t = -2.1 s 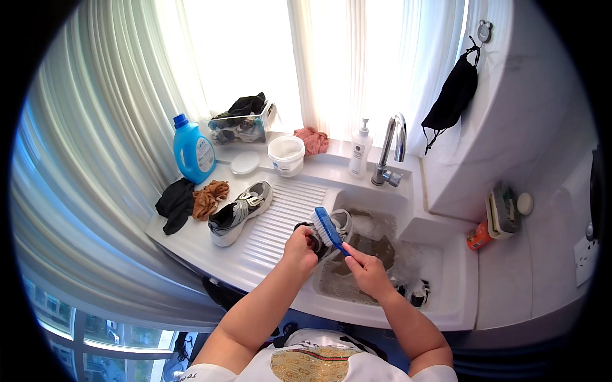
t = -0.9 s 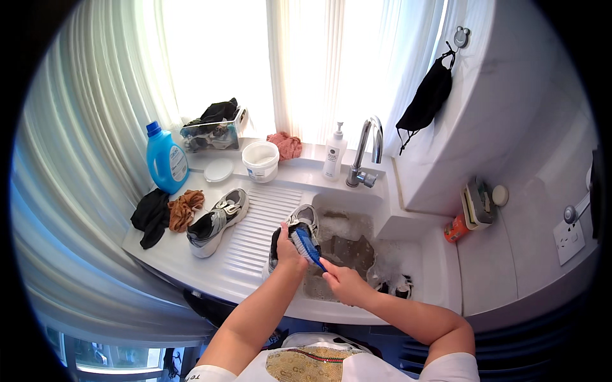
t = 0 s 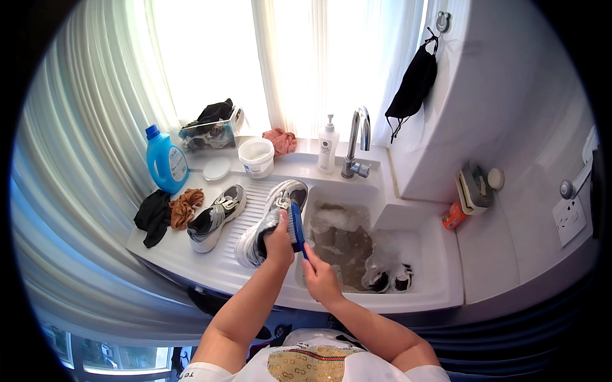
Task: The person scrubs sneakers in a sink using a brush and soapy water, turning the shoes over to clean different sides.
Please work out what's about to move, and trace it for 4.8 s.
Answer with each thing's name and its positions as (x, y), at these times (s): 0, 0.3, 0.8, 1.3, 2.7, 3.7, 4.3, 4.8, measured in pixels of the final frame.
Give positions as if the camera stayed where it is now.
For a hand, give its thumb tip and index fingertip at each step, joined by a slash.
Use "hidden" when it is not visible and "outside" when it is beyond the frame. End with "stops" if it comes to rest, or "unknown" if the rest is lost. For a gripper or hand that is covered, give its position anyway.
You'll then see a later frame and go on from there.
grey and white sneaker: (273, 222) (272, 236) (279, 236) (278, 236) (283, 234) (272, 242) (276, 256) (284, 252)
blue scrub brush: (298, 232) (302, 247) (308, 234) (298, 252) (287, 240) (313, 234) (322, 231) (272, 260)
left hand: (282, 212)/(287, 211) (280, 225)/(292, 223) (282, 224)/(297, 218) (268, 224)/(293, 216) (257, 217)/(293, 213) (288, 241)/(292, 239) (295, 262)/(300, 261) (298, 266)/(299, 264)
right hand: (304, 259)/(306, 241) (307, 266)/(307, 251) (311, 263)/(312, 244) (313, 276)/(310, 255) (311, 271)/(303, 249) (327, 261)/(325, 242) (331, 267)/(326, 247) (307, 280)/(300, 262)

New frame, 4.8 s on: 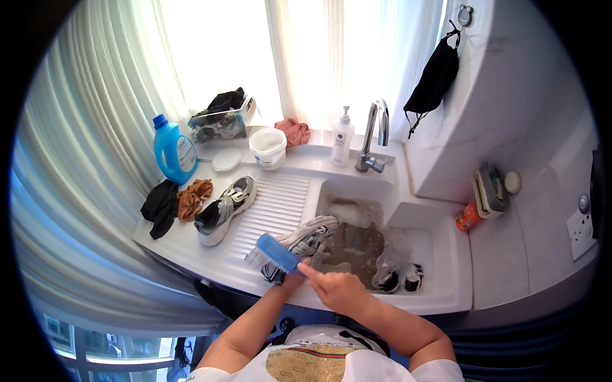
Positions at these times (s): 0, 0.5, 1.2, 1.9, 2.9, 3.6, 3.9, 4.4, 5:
grey and white sneaker: (295, 246) (296, 251) (295, 255) (288, 250) (292, 228) (307, 227) (334, 220) (352, 223) (305, 220)
blue scrub brush: (282, 256) (298, 256) (323, 245) (342, 229) (348, 214) (363, 214) (390, 209) (386, 218) (332, 229)
left hand: (309, 261)/(310, 259) (317, 264)/(313, 256) (319, 269)/(315, 254) (308, 261)/(311, 260) (264, 234)/(280, 222) (296, 220)/(298, 219) (327, 210)/(330, 210) (346, 213)/(352, 210) (280, 214)/(292, 218)
right hand: (317, 278)/(311, 259) (330, 281)/(322, 261) (340, 280)/(335, 260) (346, 258)/(348, 242) (357, 252)/(358, 232) (374, 252)/(375, 232) (391, 251)/(395, 230) (393, 247)/(397, 228) (342, 250)/(340, 236)

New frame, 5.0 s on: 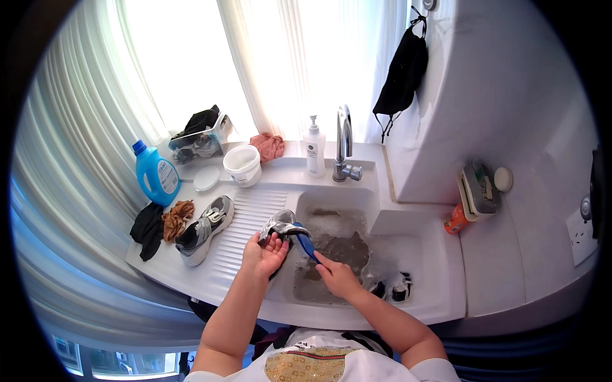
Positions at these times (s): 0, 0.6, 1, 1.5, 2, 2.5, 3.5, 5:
grey and white sneaker: (281, 237) (271, 255) (273, 252) (274, 252) (272, 252) (270, 248) (272, 238) (260, 245)
blue scrub brush: (307, 244) (282, 244) (302, 230) (304, 223) (304, 228) (302, 248) (303, 256) (281, 239)
left hand: (255, 232)/(268, 235) (273, 229)/(284, 238) (278, 247)/(284, 232) (275, 248)/(280, 231) (273, 248)/(276, 230) (265, 241)/(272, 228) (277, 237)/(272, 221) (263, 233)/(253, 224)
right hand: (319, 265)/(316, 250) (297, 265)/(294, 251) (306, 251)/(308, 236) (312, 241)/(309, 231) (307, 249)/(307, 238) (302, 279)/(304, 262) (310, 282)/(313, 260) (292, 277)/(291, 256)

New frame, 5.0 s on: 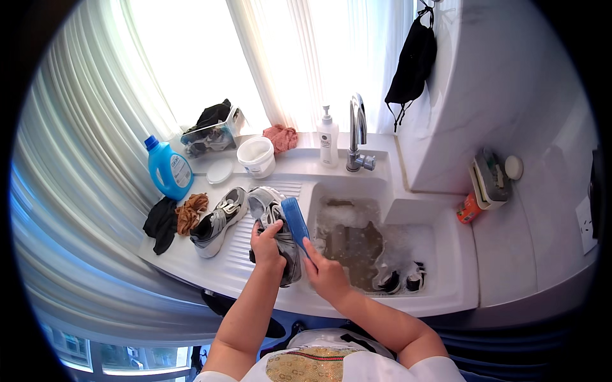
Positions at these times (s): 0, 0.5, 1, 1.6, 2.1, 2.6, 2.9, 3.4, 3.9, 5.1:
grey and white sneaker: (276, 234) (266, 233) (260, 225) (259, 222) (269, 222) (266, 226) (277, 234) (282, 230) (283, 229) (275, 232)
blue scrub brush: (298, 227) (294, 238) (304, 247) (327, 265) (311, 241) (315, 235) (334, 227) (330, 240) (328, 242) (330, 265)
left hand: (280, 222)/(270, 213) (266, 221)/(255, 213) (260, 215)/(254, 201) (248, 205)/(249, 197) (266, 208)/(258, 199) (255, 211)/(254, 206) (258, 218)/(262, 216) (289, 210)/(284, 215) (314, 233)/(291, 231) (308, 256)/(299, 250)
right hand: (308, 266)/(308, 244) (308, 277)/(305, 256) (318, 283)/(316, 260) (343, 291)/(340, 271) (324, 280)/(323, 258) (327, 264)/(329, 243) (334, 256)/(341, 238) (335, 266)/(337, 248) (332, 269)/(335, 250) (342, 287)/(340, 268)

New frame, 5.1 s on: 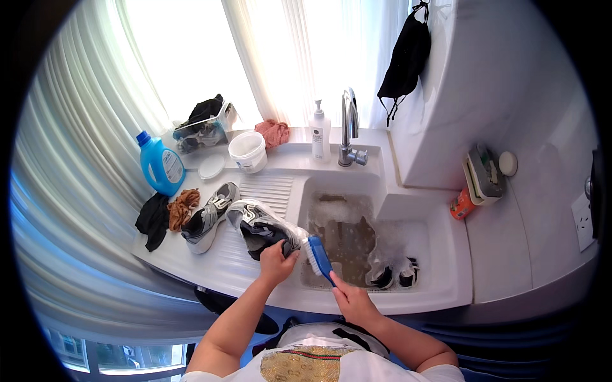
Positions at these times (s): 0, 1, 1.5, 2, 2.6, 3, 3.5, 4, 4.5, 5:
grey and white sneaker: (265, 227) (264, 229) (261, 235) (269, 221) (276, 223) (276, 221) (270, 225) (266, 244) (267, 244) (261, 244)
blue scrub brush: (320, 261) (314, 236) (315, 250) (323, 231) (345, 224) (338, 230) (326, 234) (314, 242) (315, 234) (302, 228)
left hand: (299, 252)/(290, 246) (297, 252)/(290, 249) (294, 259)/(287, 255) (291, 216)/(286, 217) (297, 219)/(293, 219) (296, 217)/(294, 216) (305, 217)/(293, 219) (298, 227)/(293, 227) (305, 248)/(290, 239) (274, 224)/(274, 222)
right hand: (333, 282)/(330, 264) (323, 261)/(321, 248) (324, 275)/(321, 262) (329, 271)/(333, 248) (346, 261)/(351, 241) (341, 272)/(345, 252) (328, 272)/(332, 251) (317, 264)/(319, 248) (317, 255)/(318, 242) (304, 260)/(305, 245)

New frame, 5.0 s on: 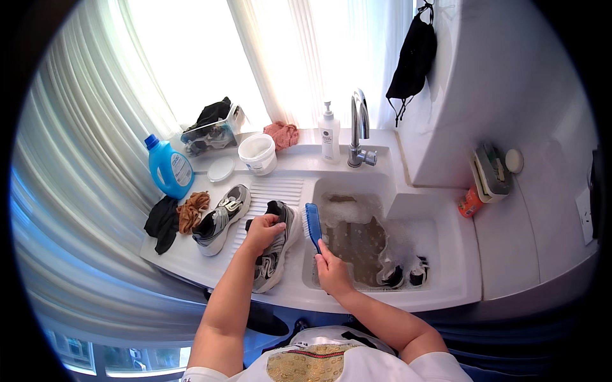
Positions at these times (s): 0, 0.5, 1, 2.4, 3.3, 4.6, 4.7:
grey and white sneaker: (273, 245) (278, 247) (281, 249) (283, 252) (265, 248) (274, 247) (276, 247)
blue scrub brush: (314, 228) (310, 249) (315, 235) (326, 222) (293, 231) (305, 209) (313, 215)
left hand: (285, 226)/(285, 223) (292, 229)/(291, 224) (295, 232)/(294, 228) (287, 237)/(292, 234) (262, 221)/(268, 219) (272, 224)/(277, 221) (272, 225)/(277, 220)
right hand: (316, 261)/(317, 246) (314, 270)/(315, 255) (318, 258)/(319, 243) (341, 245)/(336, 231) (304, 267)/(305, 245) (314, 241)/(316, 221) (318, 252)/(320, 230)

